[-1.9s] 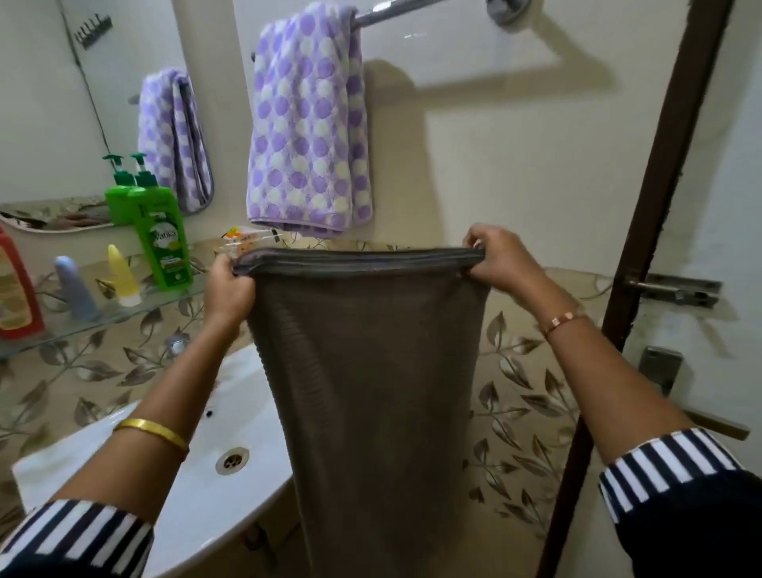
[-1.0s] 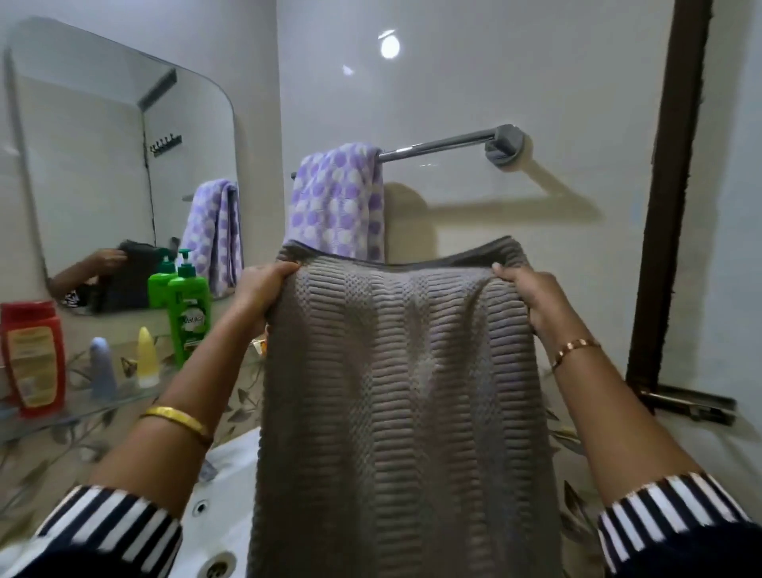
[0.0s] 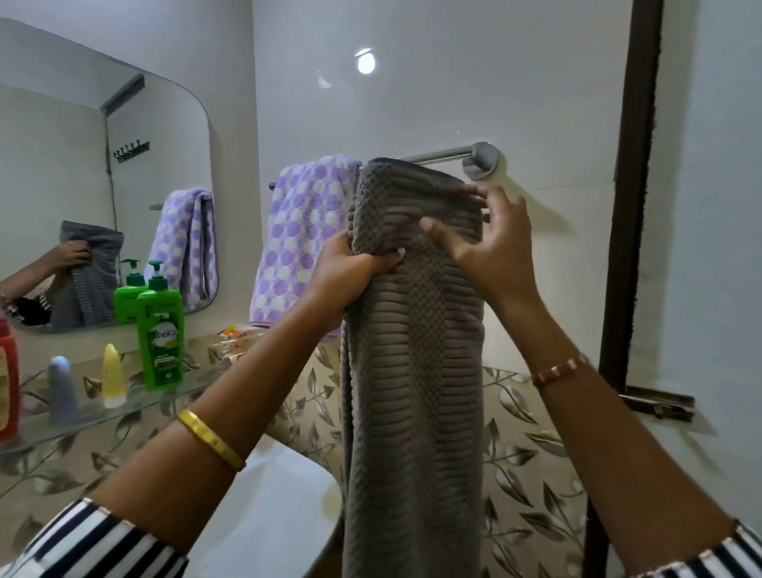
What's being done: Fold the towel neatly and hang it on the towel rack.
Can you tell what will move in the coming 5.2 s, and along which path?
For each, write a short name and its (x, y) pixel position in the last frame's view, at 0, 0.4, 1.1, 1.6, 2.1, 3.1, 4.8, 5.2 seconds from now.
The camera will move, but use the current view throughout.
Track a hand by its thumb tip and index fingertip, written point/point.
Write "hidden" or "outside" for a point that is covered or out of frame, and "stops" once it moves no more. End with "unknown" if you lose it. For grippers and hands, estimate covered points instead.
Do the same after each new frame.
grey ribbed towel: (414, 369) (380, 375) (402, 289) (409, 167) (421, 205) (426, 222) (407, 244) (406, 250)
left hand: (403, 253)/(396, 236) (348, 259)/(349, 232) (369, 175)/(371, 161) (348, 29)/outside (398, 131)/(399, 128) (398, 130)/(402, 139) (402, 135)/(402, 151) (430, 146)/(423, 143)
right hand: (423, 218)/(454, 193) (406, 259)/(420, 264) (363, 339)/(402, 288) (376, 154)/(398, 101) (401, 137)/(417, 119) (410, 124)/(424, 132) (444, 118)/(443, 135) (436, 217)/(440, 195)

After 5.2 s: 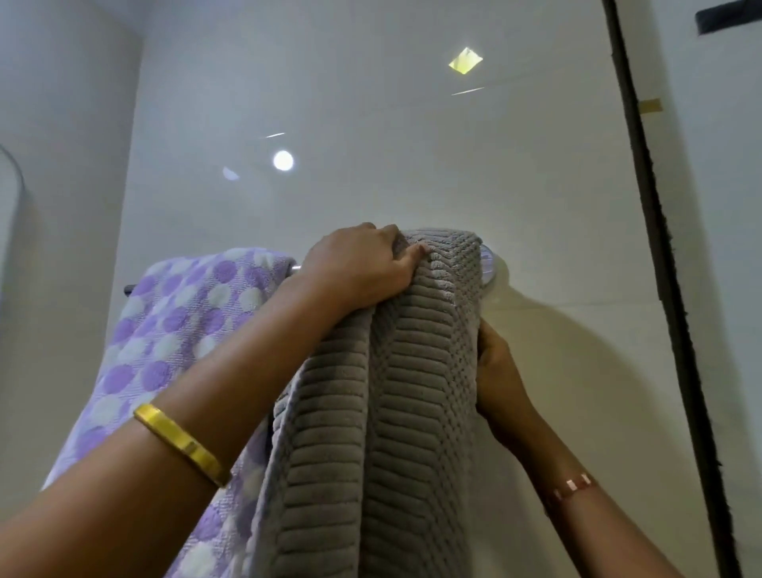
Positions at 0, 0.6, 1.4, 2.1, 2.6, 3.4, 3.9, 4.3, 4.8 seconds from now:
grey ribbed towel: (381, 405) (400, 421) (391, 433) (381, 430) (376, 457) (391, 449) (394, 442) (360, 490) (349, 453)
left hand: (421, 241)/(397, 238) (422, 252)/(396, 227) (351, 277)/(324, 271) (349, 298)/(309, 281) (325, 367)/(321, 354) (354, 545)/(341, 507) (350, 560)/(324, 493) (317, 305)/(315, 315) (304, 253)/(296, 266)
right hand: (427, 346)/(435, 313) (454, 359)/(452, 352) (440, 221)/(475, 234) (416, 259)/(467, 235) (408, 379)/(442, 350) outside/(440, 531) outside/(479, 549) (453, 295)/(474, 288) (401, 229)/(426, 224)

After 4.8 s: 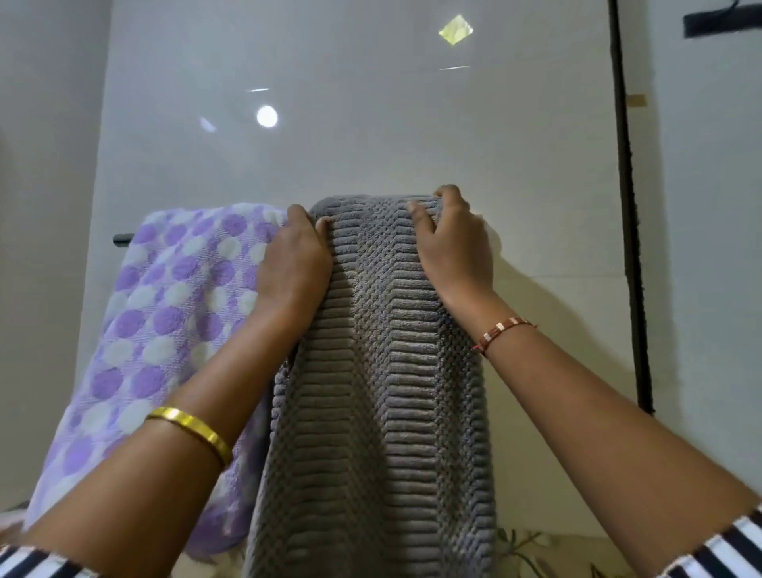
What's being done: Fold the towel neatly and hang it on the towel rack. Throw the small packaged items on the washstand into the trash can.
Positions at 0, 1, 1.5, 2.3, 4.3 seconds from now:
grey ribbed towel: (379, 387) (348, 398) (360, 440) stops
left hand: (320, 212)/(307, 225) (335, 238)/(320, 198) (319, 390)/(310, 337) outside outside
right hand: (415, 195)/(435, 193) (374, 222)/(400, 190) (334, 372)/(335, 325) outside outside

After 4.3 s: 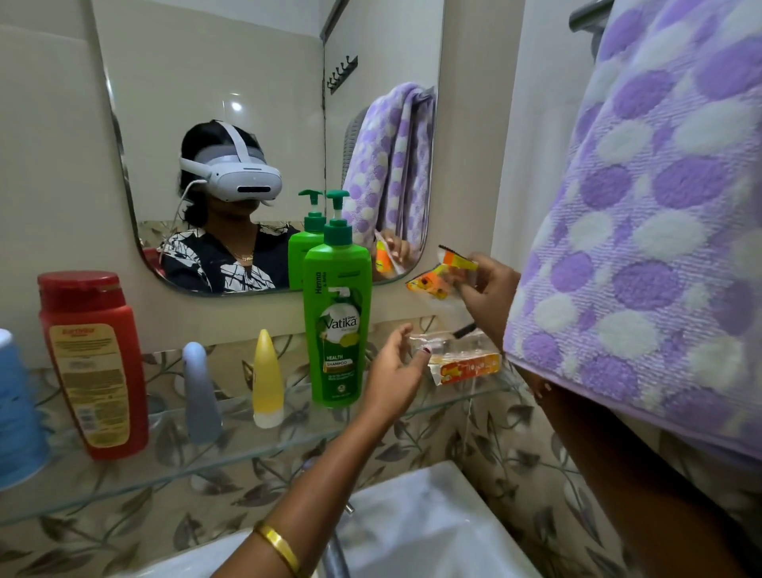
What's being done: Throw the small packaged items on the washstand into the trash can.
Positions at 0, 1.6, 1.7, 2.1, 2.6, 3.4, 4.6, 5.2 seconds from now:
yellow-orange printed wrapper: (441, 277) (419, 347) (417, 348) (418, 351) (403, 349) (380, 414) hidden hidden
clear plastic packaging: (433, 346) hidden (453, 337) (449, 348) (436, 360) (422, 408) hidden hidden
small orange carton: (468, 367) (468, 367) (468, 367) hidden hidden (468, 422) hidden hidden
left hand: (428, 345)/(413, 319) (414, 366)/(410, 365) (410, 366)/(405, 362) (410, 371)/(415, 360) (397, 370)/(403, 357) (383, 435)/(396, 421) unknown

